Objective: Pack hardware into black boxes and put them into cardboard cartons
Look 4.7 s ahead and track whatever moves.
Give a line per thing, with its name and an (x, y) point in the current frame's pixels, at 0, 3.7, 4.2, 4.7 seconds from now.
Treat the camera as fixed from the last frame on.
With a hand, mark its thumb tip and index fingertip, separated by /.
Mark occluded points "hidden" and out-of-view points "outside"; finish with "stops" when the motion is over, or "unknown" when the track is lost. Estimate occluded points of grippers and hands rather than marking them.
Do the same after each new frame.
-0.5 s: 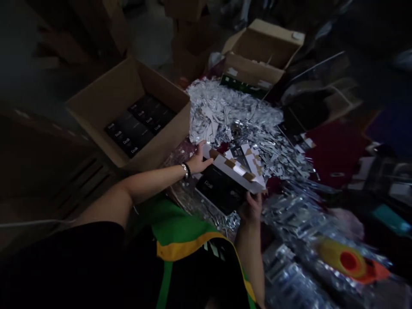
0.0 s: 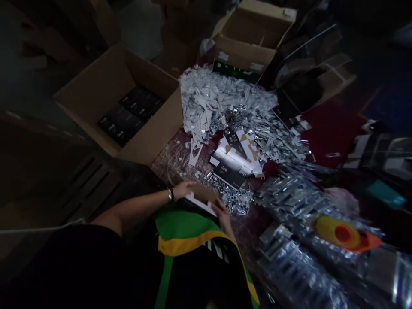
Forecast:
black product box: (201, 199) (203, 184) (204, 186) (208, 191)
bagged metal hinges: (274, 240) (283, 243) (201, 183) hidden
right hand: (214, 205)/(213, 197) (276, 245)/(282, 240) (204, 196)/(201, 191) (221, 126)/(220, 120)

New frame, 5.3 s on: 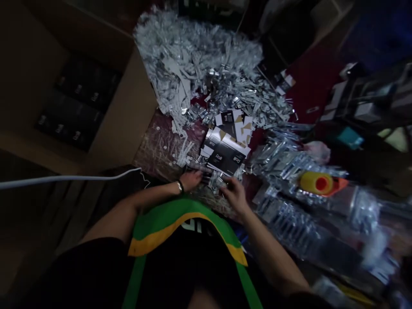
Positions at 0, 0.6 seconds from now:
black product box: (211, 179) (200, 172)
left hand: (198, 180)/(199, 182) (188, 171)/(192, 160)

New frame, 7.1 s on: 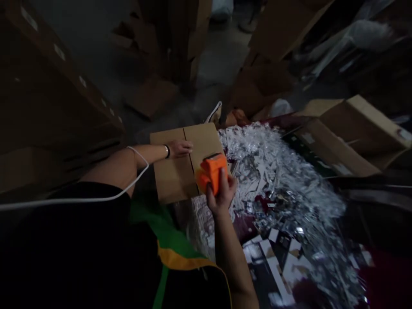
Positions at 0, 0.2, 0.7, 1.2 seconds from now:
cardboard carton of black boxes: (187, 161) (187, 155) (184, 148) (179, 148)
orange tape dispenser: (213, 173) (196, 163) (188, 141) (182, 128)
left hand: (190, 155)/(191, 154) (188, 136)/(189, 143) (186, 124)/(183, 127) (183, 119)/(186, 120)
right hand: (201, 179)/(208, 165) (191, 174)/(195, 160) (183, 150)/(189, 140) (176, 127)/(183, 125)

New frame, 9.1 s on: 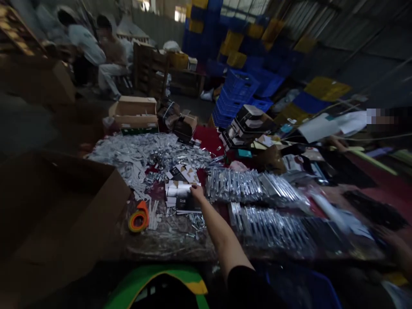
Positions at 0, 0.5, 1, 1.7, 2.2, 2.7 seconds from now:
bundle of flat black boxes: (250, 119) (250, 119) (251, 120) (247, 127) (198, 148) (195, 158)
green-handled scissors: hidden hidden (236, 148) (236, 148) (236, 148) (229, 153)
right hand: (188, 187)/(189, 185) (245, 142)/(245, 142) (253, 110)/(256, 107) (249, 111)/(251, 114) (218, 152)/(215, 153) (226, 158)/(228, 155)

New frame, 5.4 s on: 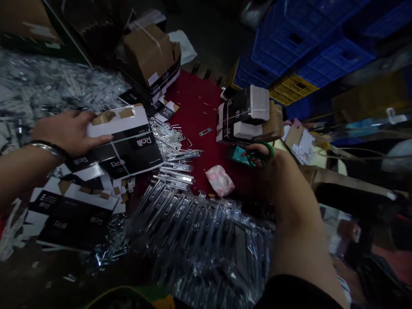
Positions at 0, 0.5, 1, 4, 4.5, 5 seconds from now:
bundle of flat black boxes: (119, 142) (120, 142) (127, 144) (121, 163) (110, 152) (110, 152)
green-handled scissors: hidden hidden (220, 155) (218, 176) (218, 176) hidden
flat black box blank: hidden hidden hidden hidden (109, 194) (91, 212)
left hand: (113, 136)/(91, 115) (113, 136)/(91, 115) (115, 139)/(96, 121) (87, 169)/(69, 137) (54, 219)/(35, 195) (59, 206)/(60, 188)

